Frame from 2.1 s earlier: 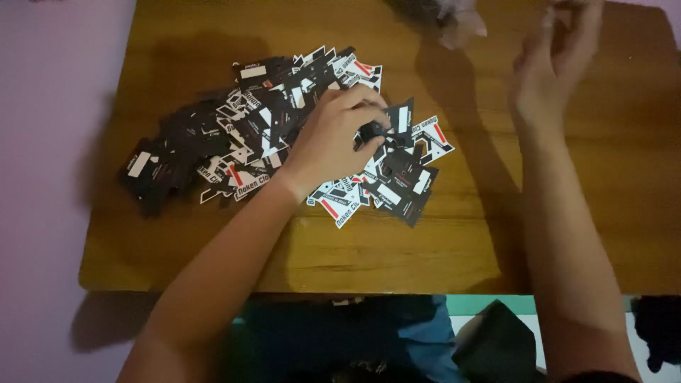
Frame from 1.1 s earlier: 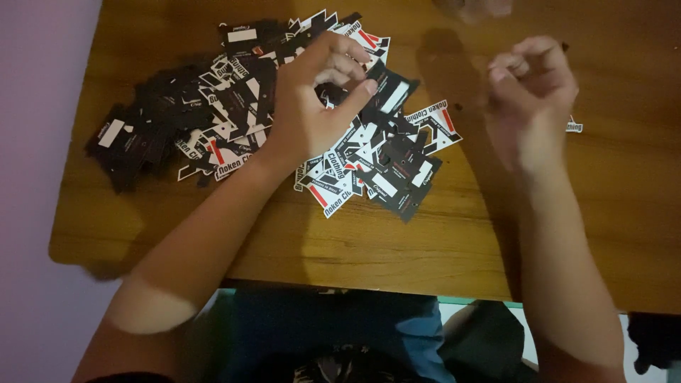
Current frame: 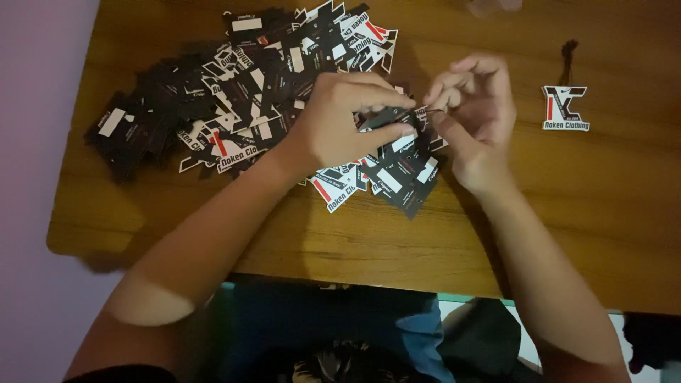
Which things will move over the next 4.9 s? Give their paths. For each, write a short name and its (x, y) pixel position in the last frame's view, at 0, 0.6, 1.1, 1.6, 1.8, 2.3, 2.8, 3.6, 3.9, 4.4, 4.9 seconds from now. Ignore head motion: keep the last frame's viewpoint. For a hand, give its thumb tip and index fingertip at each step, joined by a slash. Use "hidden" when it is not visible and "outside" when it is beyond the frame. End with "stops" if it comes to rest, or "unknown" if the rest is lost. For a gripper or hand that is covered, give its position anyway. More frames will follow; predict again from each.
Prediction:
black and white clothing hang tag: (392, 126) (392, 132) (388, 123) (394, 105) (395, 102) (398, 105) (407, 104) (425, 86) (421, 90) (407, 107) (395, 108)
thin black string loop: (425, 107) (424, 112) (409, 105) (418, 100) (417, 98) hidden hidden hidden hidden hidden (422, 105)
left hand: (412, 131)/(416, 104) (412, 122)/(415, 116) (405, 110)/(410, 103) (392, 111)/(407, 65) (393, 112)/(404, 69) (398, 112)/(407, 82) (410, 127)/(416, 90) (403, 114)/(396, 55) (406, 114)/(410, 82) (401, 107)/(410, 90) (389, 95)/(396, 74)
right hand: (434, 113)/(455, 73) (422, 115)/(448, 76) (410, 106)/(414, 103) (423, 99)/(426, 111) (418, 101)/(421, 109) (411, 105)/(414, 107) (413, 102)/(416, 107) (413, 101)/(418, 103) (415, 100)/(419, 105) (412, 105)/(416, 109) (418, 105)/(422, 111)

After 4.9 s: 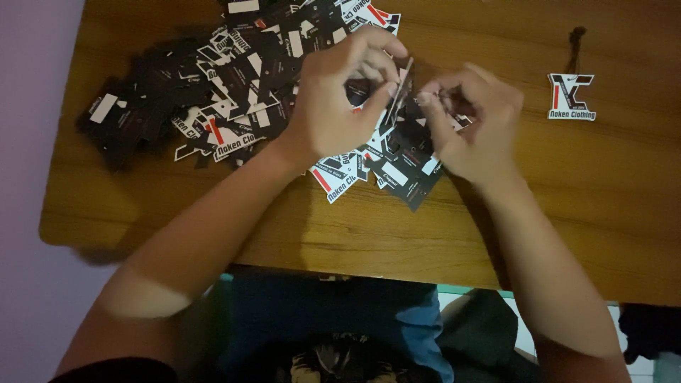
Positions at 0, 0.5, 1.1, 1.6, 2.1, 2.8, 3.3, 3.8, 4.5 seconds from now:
black and white clothing hang tag: (400, 94) (378, 66) (352, 60) (349, 54) (345, 59) (344, 53) (351, 58) (357, 59) (359, 54)
thin black string loop: (428, 91) (469, 76) (510, 61) (508, 60) hidden hidden hidden (510, 56) (485, 56)
left hand: (394, 81)/(401, 57) (371, 53)/(366, 36) (349, 33)/(345, 22) (343, 23)/(344, 22) (341, 25)/(334, 31) (342, 29)/(336, 27) (348, 30)/(340, 26) (341, 38)/(348, 36) (333, 27)/(352, 32)
right hand: (423, 91)/(427, 98) (456, 75)/(460, 82) (493, 55)/(495, 64) (493, 55)/(495, 64) (489, 61)/(490, 69) (485, 70)/(481, 76) (480, 66)/(484, 75) (492, 55)/(495, 57) (489, 56)/(496, 59)

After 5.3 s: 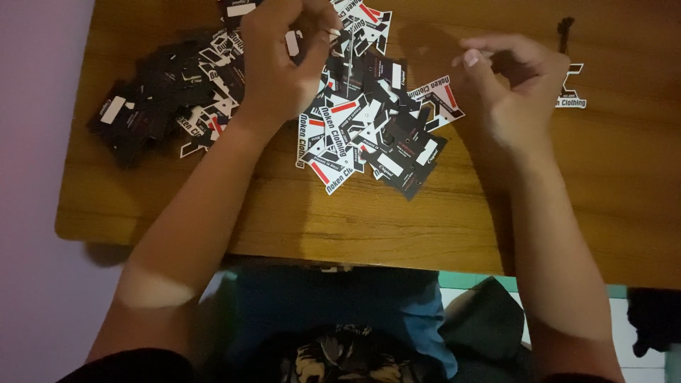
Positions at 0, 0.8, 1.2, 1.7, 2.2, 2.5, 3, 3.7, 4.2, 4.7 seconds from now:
black and white clothing hang tag: (349, 62) (364, 58) (366, 57) (372, 51) (367, 75) (374, 82) (377, 92) (382, 104) (394, 114) (387, 111)
thin black string loop: (428, 46) (427, 45) (431, 43) (429, 39) (427, 44) (427, 52) (427, 67) (427, 87) (439, 80) (444, 77)
left hand: (325, 29)/(334, 28) (346, 23)/(339, 37) (349, 20)/(336, 36) (334, 9)/(324, 31) (357, 27)/(341, 42) (375, 41)/(349, 56) (413, 96)/(411, 82) (403, 98)/(415, 103) (417, 119)/(403, 119) (414, 106)/(397, 123)
right hand: (465, 50)/(464, 48) (468, 40)/(472, 49) (465, 41)/(468, 52) (465, 40)/(469, 55) (462, 42)/(473, 54) (440, 68)/(456, 70) (411, 91)/(426, 88) (418, 80)/(449, 60) (435, 74)/(458, 56) (465, 58)/(477, 48)

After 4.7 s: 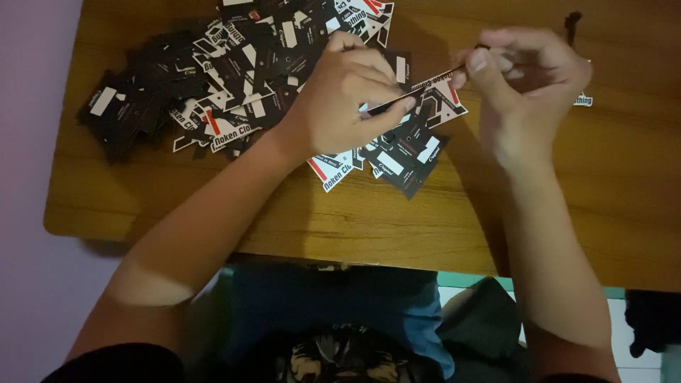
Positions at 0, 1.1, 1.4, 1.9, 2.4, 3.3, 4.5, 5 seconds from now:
black and white clothing hang tag: (387, 107) (377, 116) (389, 126) (384, 125) (377, 126) (370, 129) (374, 127) (372, 116)
thin black string loop: (447, 72) (434, 81) (435, 81) (422, 86) (409, 88) (413, 86) (401, 99) (413, 73)
left hand: (415, 102)/(397, 120) (394, 103)/(411, 100) (406, 98)/(415, 91) (409, 88)/(406, 89) (402, 81)/(400, 101) (399, 87)/(393, 109) (399, 99)/(395, 110) (390, 72)/(381, 87)
right hand: (469, 52)/(483, 42) (471, 31)/(469, 42) (447, 51)/(462, 45) (432, 71)/(445, 66) (414, 83)/(424, 87) (444, 71)/(446, 76) (403, 98)/(406, 99) (433, 67)/(439, 69)

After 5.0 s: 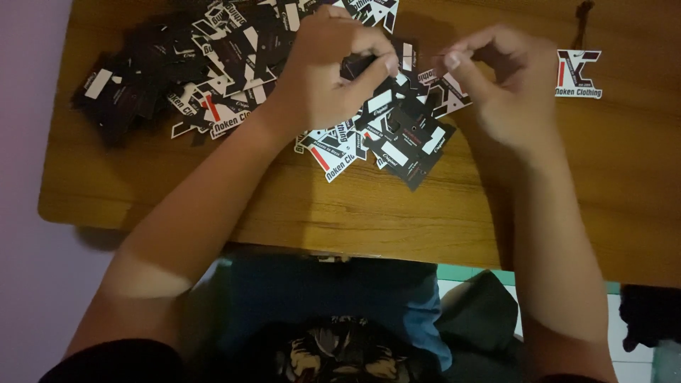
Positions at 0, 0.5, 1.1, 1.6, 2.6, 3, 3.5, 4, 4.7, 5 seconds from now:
black and white clothing hang tag: (380, 103) (386, 108) (381, 90) (375, 79) (379, 81) (400, 96) (573, 90) (616, 70) (588, 74) (591, 72)
thin black string loop: (422, 59) (408, 66) (419, 68) (426, 58) (443, 57) (462, 52) hidden hidden (595, 20) (597, 14)
left hand: (399, 56)/(390, 73) (407, 67)/(405, 80) (400, 72)/(415, 37) (398, 66)/(405, 60) (414, 67)/(412, 66) (429, 99)/(419, 80) (620, 63)/(577, 67) (639, 47)/(634, 45) (631, 61)/(613, 24) (578, 107)/outside
right hand: (444, 53)/(450, 55) (416, 90)/(406, 46) (432, 57)/(433, 49) (445, 51)/(444, 44) (465, 53)/(470, 46) (479, 52)/outside unknown

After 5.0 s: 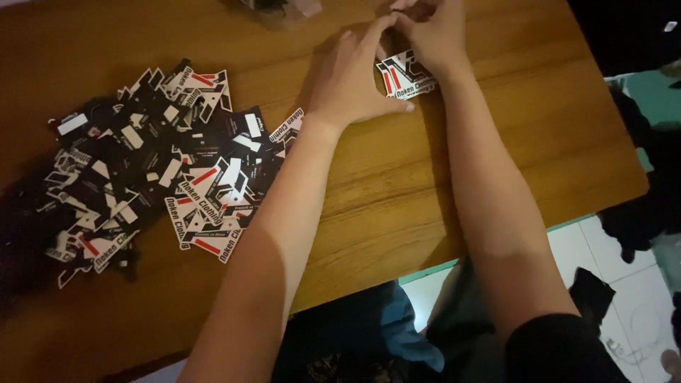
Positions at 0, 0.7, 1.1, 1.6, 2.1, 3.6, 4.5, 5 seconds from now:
thin black string loop: (395, 29) (395, 37) (396, 37) (392, 35) (395, 38) (401, 40) (389, 45) (389, 43)
left hand: (410, 110)/(396, 19) (392, 109)/(393, 39) (398, 107)/(389, 40) (403, 113)/(393, 47) (403, 106)/(395, 49) (405, 104)/(397, 24) stops
right hand: (393, 14)/(397, 10) (405, 21)/(406, 16) (415, 23)/(435, 34) (411, 28)/outside (408, 31)/(415, 8) (408, 30)/(411, 31) (403, 26)/(385, 20) (419, 37)/(419, 30)

